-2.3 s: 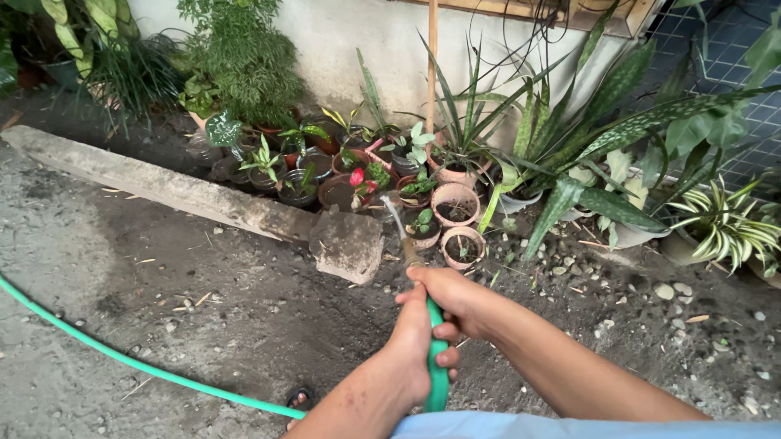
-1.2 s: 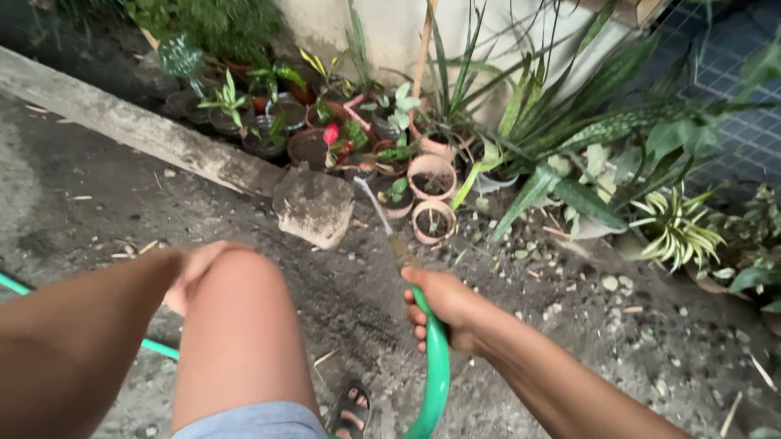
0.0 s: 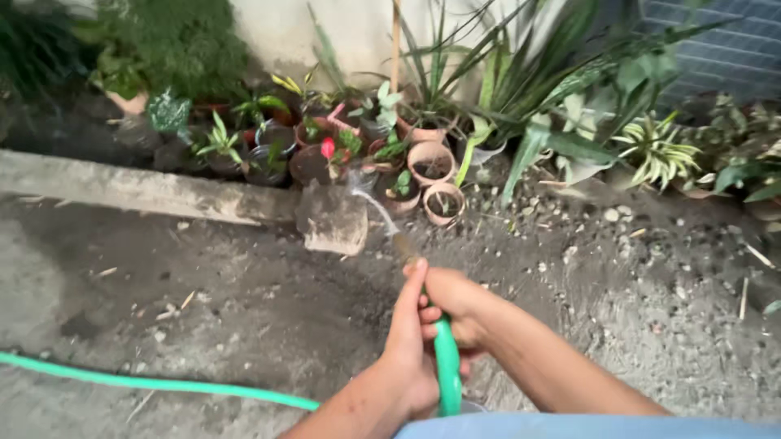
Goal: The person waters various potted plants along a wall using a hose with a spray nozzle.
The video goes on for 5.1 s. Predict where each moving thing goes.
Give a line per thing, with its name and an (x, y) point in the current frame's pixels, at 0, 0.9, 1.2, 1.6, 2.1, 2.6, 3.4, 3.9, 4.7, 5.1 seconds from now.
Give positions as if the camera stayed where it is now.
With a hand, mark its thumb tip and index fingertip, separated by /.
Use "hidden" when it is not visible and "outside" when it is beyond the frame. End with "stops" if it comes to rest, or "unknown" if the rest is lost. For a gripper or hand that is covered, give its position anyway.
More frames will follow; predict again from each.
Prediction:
green garden hose with brass nozzle: (441, 327) (418, 332) (417, 332) (418, 325) stops
left hand: (415, 266)/(428, 311) (401, 283)/(415, 335) (401, 282)/(415, 335) (407, 278)/(416, 332) (411, 277)/(417, 331) (410, 280)/(419, 334) (410, 280)/(420, 336) (416, 281)/(422, 340) (412, 280)/(417, 340) (413, 281)/(417, 334)
right hand: (407, 268)/(424, 296) (395, 282)/(383, 305) (397, 279)/(381, 304) (401, 269)/(380, 296) (406, 269)/(387, 294) stops

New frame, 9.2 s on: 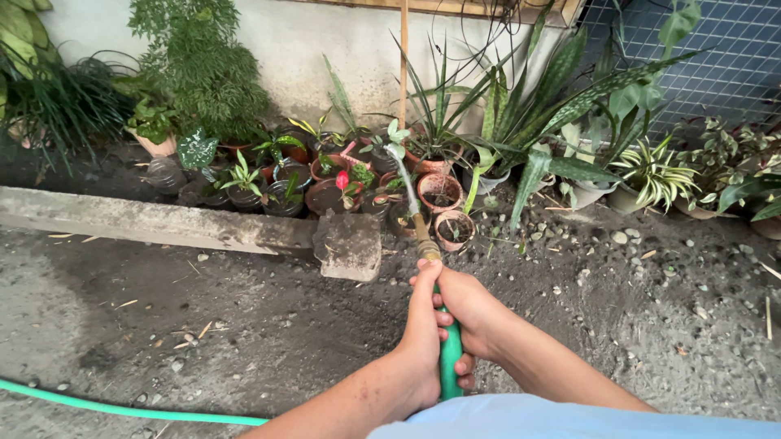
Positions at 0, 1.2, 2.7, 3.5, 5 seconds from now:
green garden hose with brass nozzle: (444, 312) (450, 321) (455, 328) (453, 325) (461, 320)
left hand: (429, 266)/(438, 316) (437, 273)/(442, 323) (442, 281)/(446, 333) (439, 277)/(445, 323) (450, 272)/(452, 318)
right hand: (424, 262)/(413, 287) (432, 273)/(422, 299) (434, 278)/(429, 306) (433, 275)/(427, 301) (437, 272)/(432, 296)

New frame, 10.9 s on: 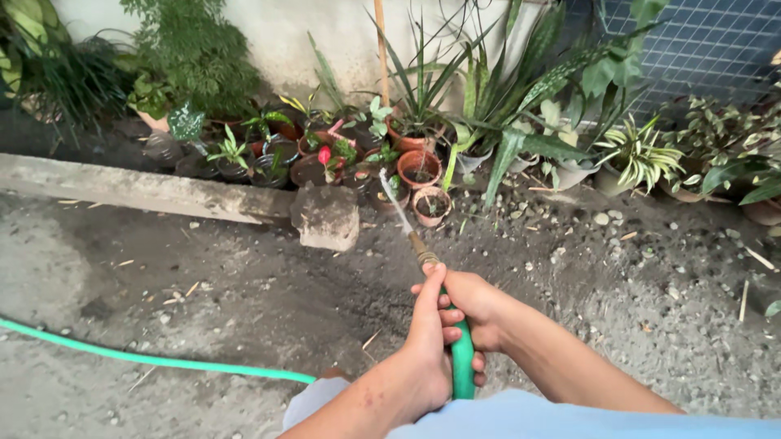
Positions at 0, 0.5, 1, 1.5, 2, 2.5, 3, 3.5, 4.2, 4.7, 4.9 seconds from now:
green garden hose with brass nozzle: (454, 315) (462, 340) (464, 339) (465, 337) (464, 336) stops
left hand: (436, 268)/(445, 317) (445, 294)/(454, 343) (448, 292)/(456, 343) (449, 291)/(457, 341) (447, 290)/(455, 342) (448, 289)/(455, 339) (448, 290)/(455, 340) (430, 291)/(450, 349) stops
right hand: (429, 264)/(415, 292) (439, 289)/(425, 317) (440, 288)/(427, 314) (441, 285)/(429, 313) (440, 286)/(428, 314) (441, 285)/(429, 315) (441, 287)/(441, 318) (437, 291)/(453, 325) (440, 292)/(456, 322) (437, 294)/(455, 324) (442, 294)/(431, 294)

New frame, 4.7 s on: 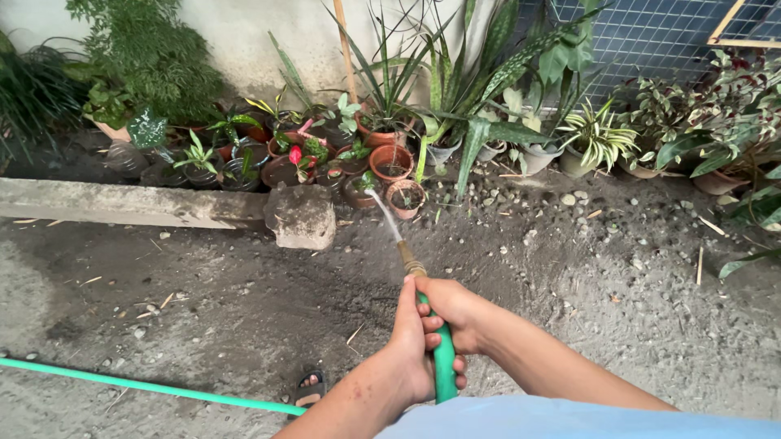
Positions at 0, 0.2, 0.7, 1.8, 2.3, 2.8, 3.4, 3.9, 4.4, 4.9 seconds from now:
green garden hose with brass nozzle: (436, 318) (434, 317) (429, 315) (431, 318) (437, 312) (442, 301) stops
left hand: (405, 279)/(430, 331) (404, 278)/(425, 331) (397, 275)/(422, 334) (400, 280)/(426, 330) (405, 273)/(426, 334) (410, 266)/(431, 330) stops
right hand: (411, 279)/(429, 306) (416, 279)/(406, 280) (414, 279)/(404, 267) (411, 280)/(401, 272) (421, 277)/(432, 253) (428, 268)/(435, 242) stops

